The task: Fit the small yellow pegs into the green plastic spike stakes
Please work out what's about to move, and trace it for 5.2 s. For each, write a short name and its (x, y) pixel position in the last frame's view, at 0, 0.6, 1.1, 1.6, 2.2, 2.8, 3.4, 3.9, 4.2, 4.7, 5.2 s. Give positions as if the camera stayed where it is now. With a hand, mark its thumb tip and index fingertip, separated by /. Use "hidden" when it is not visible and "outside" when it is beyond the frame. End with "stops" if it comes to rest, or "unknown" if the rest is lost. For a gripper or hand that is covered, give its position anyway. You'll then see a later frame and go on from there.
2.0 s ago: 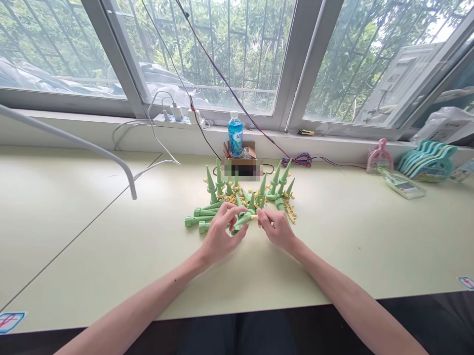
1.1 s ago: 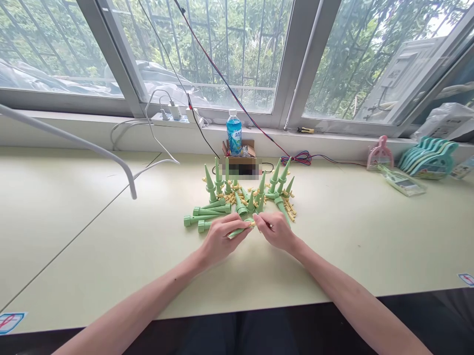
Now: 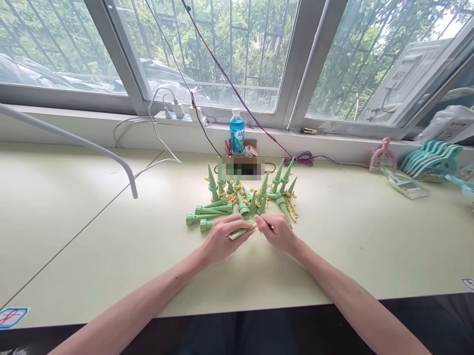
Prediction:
right hand: (257, 218)/(269, 233) (255, 219)/(264, 234) (253, 222)/(257, 230) (253, 221)/(266, 233) (252, 224)/(255, 230) (253, 224)/(267, 233) stops

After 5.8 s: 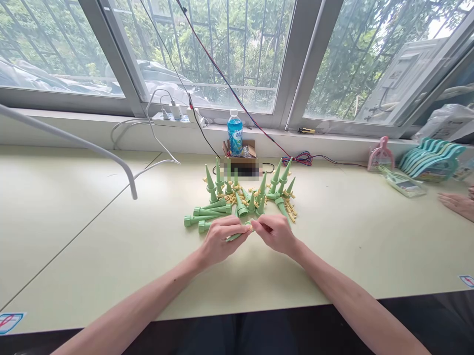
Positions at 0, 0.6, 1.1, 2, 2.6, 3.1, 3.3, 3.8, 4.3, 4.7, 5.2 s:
green plastic spike stake: (235, 236) (238, 227) (236, 227) (238, 217) (241, 224) (242, 229) (242, 229) (240, 229) (239, 224) (244, 227) (258, 224)
small yellow peg: (250, 228) (252, 224) (250, 224) (246, 210) (250, 216) (250, 222) (249, 222) (249, 223) (247, 221) hidden hidden
left hand: (250, 230)/(252, 236) (251, 229)/(249, 223) (249, 226)/(251, 225) (244, 214)/(242, 219) (248, 218)/(247, 222) (248, 224)/(248, 230) (248, 225)/(248, 232) (248, 224)/(248, 229) (246, 221)/(245, 228) (249, 227)/(246, 233) (250, 227)/(253, 225)
right hand: (254, 223)/(262, 235) (254, 220)/(264, 232) (255, 220)/(264, 233) (262, 212)/(266, 227) (254, 216)/(249, 217) (252, 219)/(253, 225) (252, 220)/(252, 227) (251, 220)/(251, 224) (245, 233)/(245, 223) (245, 232)/(246, 230) (257, 229)/(263, 233)

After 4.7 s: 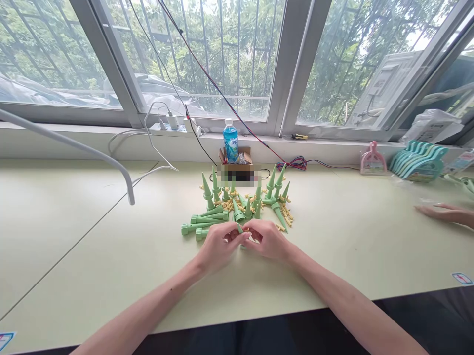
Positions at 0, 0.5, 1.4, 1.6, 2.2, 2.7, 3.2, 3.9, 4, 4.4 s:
green plastic spike stake: (241, 234) (256, 230) (278, 202) (278, 198) (271, 185) (252, 186) (253, 191) (256, 194) stops
left hand: (247, 233)/(244, 239) (248, 233)/(251, 230) (251, 240)/(247, 251) (252, 242)/(247, 254) (254, 245)/(248, 257) stops
right hand: (243, 239)/(244, 237) (254, 234)/(260, 238) (271, 203)/(274, 206) (273, 197)/(273, 202) (266, 184)/(264, 186) (253, 184)/(251, 185) (254, 185)/(253, 190) (256, 187)/(259, 193) (254, 188)/(257, 192) (262, 188)/(258, 188)

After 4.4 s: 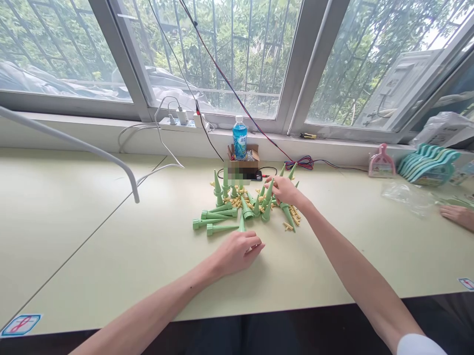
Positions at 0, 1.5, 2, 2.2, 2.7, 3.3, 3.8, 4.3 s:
left hand: (261, 244)/(252, 255) (257, 203)/(253, 191) (271, 186)/(270, 192) (272, 186)/(270, 194) (273, 188)/(269, 197) (271, 186)/(267, 195) (271, 184)/(266, 190) (271, 183)/(267, 188)
right hand: (268, 186)/(264, 186) (272, 200)/(268, 203) (269, 197)/(267, 203) (271, 199)/(269, 203) (273, 200)/(273, 205) (276, 196)/(277, 202) (282, 194)/(281, 201) (290, 195)/(290, 200)

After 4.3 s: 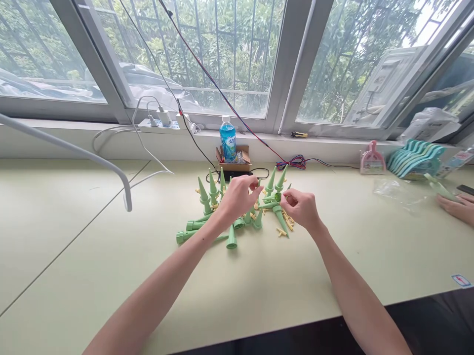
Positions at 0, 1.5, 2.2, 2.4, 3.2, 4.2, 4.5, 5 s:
green plastic spike stake: (231, 237) (246, 241) (243, 242) (245, 245) (237, 241) stops
small yellow peg: hidden hidden hidden hidden (272, 213) (245, 225) stops
left hand: (263, 187)/(259, 193) (251, 243)/(249, 238) (250, 240)/(246, 237) (251, 243)/(248, 239) (237, 222)/(234, 230) (237, 221)/(235, 228) (237, 220)/(234, 228) (234, 219)/(232, 227)
right hand: (283, 198)/(284, 203) (270, 209)/(277, 220) (268, 211)/(266, 215) (267, 212)/(268, 218) (270, 210)/(272, 214) (250, 228)/(247, 228) stops

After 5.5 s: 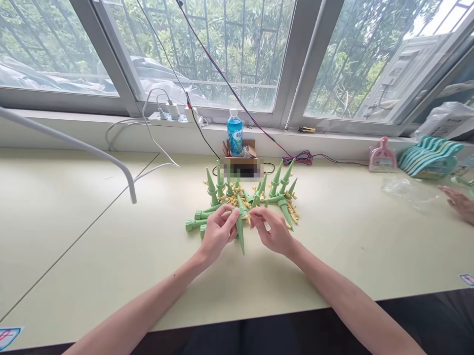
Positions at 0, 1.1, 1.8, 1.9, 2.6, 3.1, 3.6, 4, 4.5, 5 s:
green plastic spike stake: (240, 230) (240, 232) (242, 232) (242, 232) (251, 219) (246, 220) (245, 217) (247, 214) (247, 220) (246, 214)
small yellow peg: (247, 218) (247, 219) (248, 220) (248, 220) (259, 215) (255, 216) (254, 217) (256, 215) (255, 214) (257, 211)
left hand: (240, 210)/(237, 217) (243, 216)/(240, 220) (244, 220)/(241, 222) (245, 220)/(242, 222) (236, 213)/(240, 225) (236, 211)/(247, 243) (239, 214)/(242, 238) (250, 225)/(252, 221) (248, 225)/(254, 217) (241, 211)/(241, 223)
right hand: (254, 219)/(248, 219) (251, 219)/(249, 226) (252, 217)/(253, 229) (252, 217)/(256, 231) (263, 211)/(265, 226) (259, 217)/(257, 227) (259, 217)/(256, 228) (259, 214)/(260, 227) (257, 214)/(260, 228) (261, 209)/(259, 221)

